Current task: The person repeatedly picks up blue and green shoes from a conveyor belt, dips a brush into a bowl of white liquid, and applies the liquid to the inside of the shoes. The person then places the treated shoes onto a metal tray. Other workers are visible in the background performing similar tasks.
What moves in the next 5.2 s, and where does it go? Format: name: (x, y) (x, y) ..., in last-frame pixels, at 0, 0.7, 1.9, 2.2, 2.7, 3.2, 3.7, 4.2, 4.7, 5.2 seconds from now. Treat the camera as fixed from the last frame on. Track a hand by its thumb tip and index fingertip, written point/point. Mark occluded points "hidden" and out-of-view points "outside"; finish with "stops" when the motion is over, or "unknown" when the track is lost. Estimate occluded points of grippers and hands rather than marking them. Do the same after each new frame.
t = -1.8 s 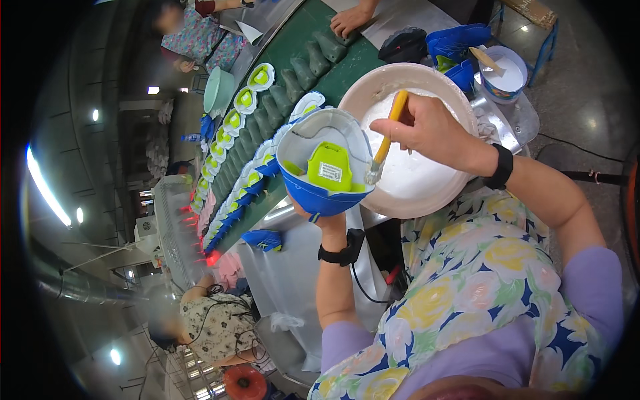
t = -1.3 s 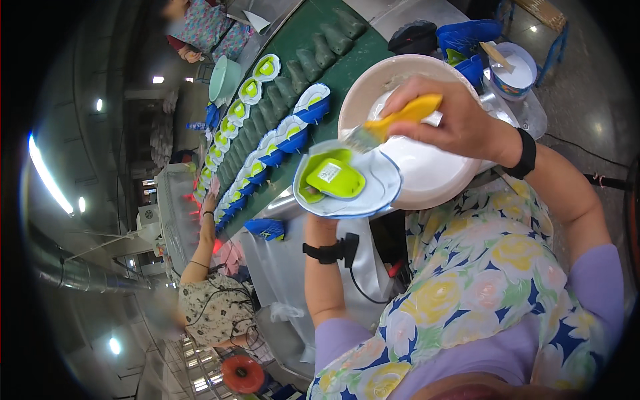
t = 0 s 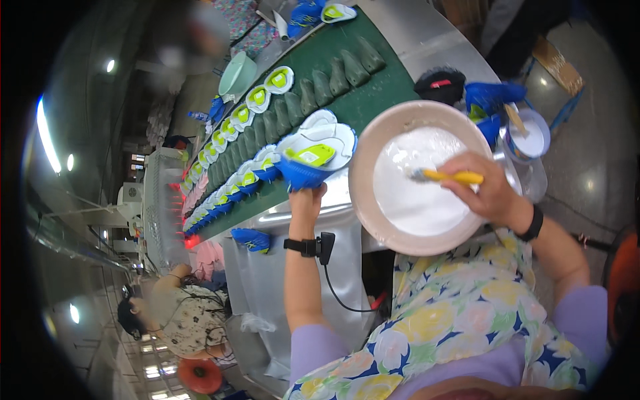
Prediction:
yellow-handled brush: (445, 176) (456, 185) (429, 170) (428, 198) (455, 139) (452, 121) (436, 163) (420, 198) (469, 149) (461, 123)
blue and green shoe upper: (315, 157) (343, 107) stops
blue and green shoe upper: (251, 240) (251, 240) (334, 275) (338, 275) (318, 233) (377, 182) (372, 178) (430, 238) (424, 214) (431, 192)
left hand: (307, 168)/(307, 162) (253, 202)/(230, 210) (317, 275)/(329, 259) (331, 293)/(343, 276) (291, 229)/(297, 212) (341, 180)/(344, 158) (342, 185)/(310, 166) (366, 200)/(398, 188) (355, 193)/(370, 171) (349, 165)/(363, 148)
right hand: (447, 187)/(449, 174) (471, 184)/(469, 177) (429, 170)/(437, 165) (430, 215)/(432, 199) (456, 144)/(457, 126) (440, 127)/(453, 108) (433, 154)/(438, 146) (427, 224)/(425, 196) (460, 154)/(462, 139) (461, 150)/(466, 121)

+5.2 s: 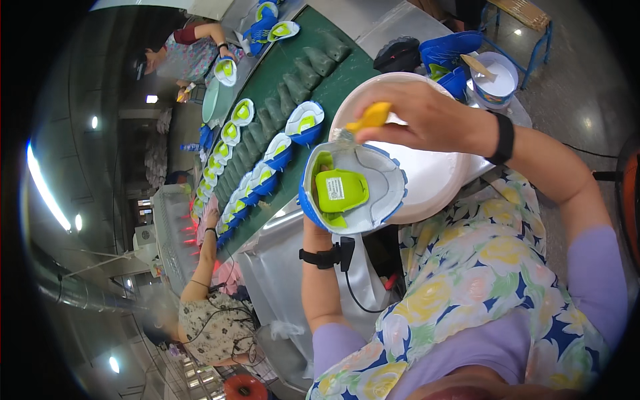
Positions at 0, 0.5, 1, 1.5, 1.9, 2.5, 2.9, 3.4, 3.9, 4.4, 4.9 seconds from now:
yellow-handled brush: (364, 122) (412, 122) (429, 140) (433, 135) (435, 126) (432, 128) (429, 126) (432, 126) stops
blue and green shoe upper: (350, 188) (298, 130) (319, 87) (319, 96) stops
left hand: (306, 175)/(317, 156) (288, 141)/(289, 135) (324, 104)/(319, 97) (315, 157)/(309, 149) (272, 75)/(251, 72) (322, 192)/(322, 191) (323, 186)/(324, 188) (327, 182)/(326, 182) (267, 75)/(249, 62) (293, 120)/(288, 111) (295, 104)/(287, 90)
right hand: (371, 145)/(368, 119) (410, 117)/(421, 115) (431, 141)/(436, 132) (436, 135)/(439, 126) (437, 123)/(441, 117) (430, 133)/(437, 119) (426, 133)/(433, 120) (430, 130)/(437, 119) stops

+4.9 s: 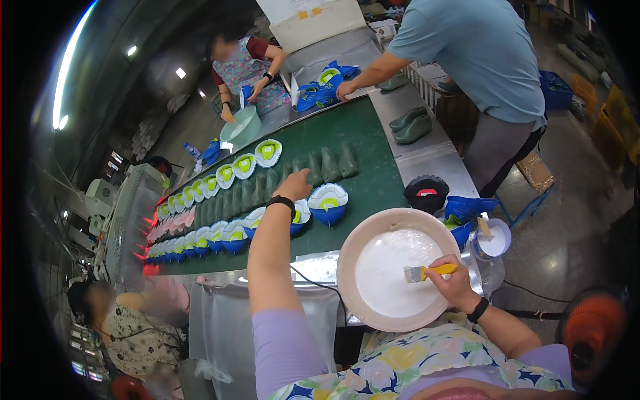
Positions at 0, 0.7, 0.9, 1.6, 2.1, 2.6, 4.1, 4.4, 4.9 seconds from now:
yellow-handled brush: (430, 272) (430, 274) (430, 273) (420, 251) (408, 276) (424, 212) (416, 245) (438, 229) (426, 226)
blue and green shoe upper: (310, 98) (326, 192) (319, 187) (332, 258) (308, 245) (342, 251) (400, 280) (398, 265) (376, 240)
left hand: (308, 188)/(308, 170) (363, 214)/(357, 202) (352, 207)/(353, 198) (327, 268)/(335, 253) (289, 244)/(290, 235) (312, 231)/(319, 227) (371, 265)/(383, 256) (360, 244)/(371, 236) (338, 224)/(346, 215)
right hand: (427, 275)/(436, 267) (429, 276)/(437, 268) (429, 275)/(437, 267) (419, 252)/(424, 248) (407, 284)/(408, 274) (421, 221)/(423, 210) (416, 263)/(418, 248) (432, 234)/(442, 228) (423, 221)/(433, 220)

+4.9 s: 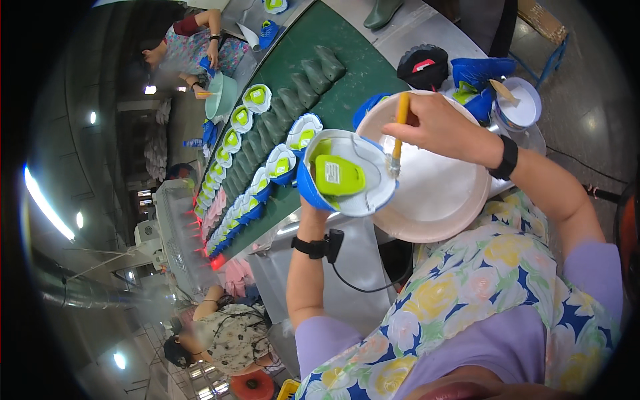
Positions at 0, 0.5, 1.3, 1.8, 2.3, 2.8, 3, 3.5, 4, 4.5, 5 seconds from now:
yellow-handled brush: (399, 135) (436, 148) (431, 163) (403, 104) (419, 116) (428, 107) (402, 152) (434, 106) (432, 100) (445, 125) (431, 91)
blue and green shoe upper: (346, 174) (275, 92) (302, 94) stops
blue and green shoe upper: (368, 107) (368, 107) (292, 149) (369, 167) (358, 139) (375, 157) (401, 189) (391, 160) (401, 162) (380, 152) (345, 119)
left hand: (311, 165)/(319, 149) (284, 109)/(276, 104) (276, 148)/(282, 137) (328, 156)/(340, 140) (335, 151)/(316, 133) (336, 157)/(349, 137) (361, 166)/(387, 146) (358, 148)/(374, 133) (366, 141)/(380, 128) (340, 137)/(353, 120) (319, 117)/(325, 108)
right hand: (390, 132)/(407, 123) (434, 144)/(443, 141) (429, 181)/(427, 169) (402, 115)/(404, 97) (412, 108)/(424, 110) (423, 118)/(426, 103) (411, 166)/(409, 147) (427, 109)/(432, 96) (425, 113)/(433, 100) (446, 134)/(445, 120) (427, 87)/(439, 88)

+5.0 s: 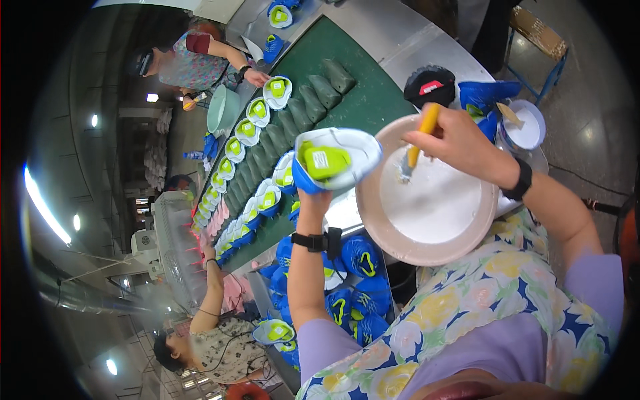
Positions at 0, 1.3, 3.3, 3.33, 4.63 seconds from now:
yellow-handled brush: (418, 142) (452, 202) stops
blue and green shoe upper: (335, 160) (336, 90) stops
black and red shoe upper: (430, 87) (430, 87) (432, 89) (431, 90) (340, 216)
left hand: (309, 158)/(316, 147) (402, 99)/(404, 103) (411, 91)/(398, 90) (411, 92)/(402, 93) (407, 109)/(415, 105)
right hand: (413, 139)/(427, 137) (451, 212)/(459, 198) stops

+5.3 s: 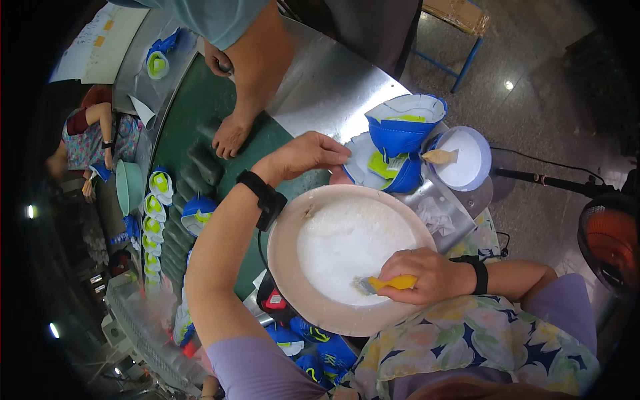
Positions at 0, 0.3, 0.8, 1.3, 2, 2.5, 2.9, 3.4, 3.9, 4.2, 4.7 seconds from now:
yellow-handled brush: (383, 285) (384, 284) (384, 283) (384, 279) (397, 261) (381, 273) (381, 279) (374, 289) (378, 287) (380, 281) (371, 298)
black and red shoe upper: (272, 298) (272, 298) (272, 298) (272, 298) (272, 298) (272, 298) (272, 298) (272, 298) (272, 298) (275, 295) (265, 310)
blue and green shoe upper: (382, 166) (310, 162) (295, 160) (201, 327) (229, 308) (234, 301) (248, 289) (204, 372) hidden hidden hidden
blue and green shoe upper: (404, 122) (340, 124) (345, 147) stops
left hand: (348, 157)/(350, 157) (286, 156)/(277, 157) (277, 142)/(285, 123) (180, 333)/(168, 315) (225, 300)/(213, 308) (236, 305)/(222, 301) (236, 280)/(234, 283) (204, 373)/(192, 363) (261, 321)/(241, 307) (291, 314)/(268, 294) (239, 284)/(229, 272)
right hand: (384, 295)/(390, 281) (385, 293)/(390, 279) (384, 290)/(390, 278) (389, 275)/(389, 270) (404, 257)/(404, 254) (387, 271)/(387, 267) (382, 281)/(389, 273) (375, 293)/(382, 282) (382, 283)/(384, 278) (386, 275)/(387, 272) (373, 299)/(377, 291)

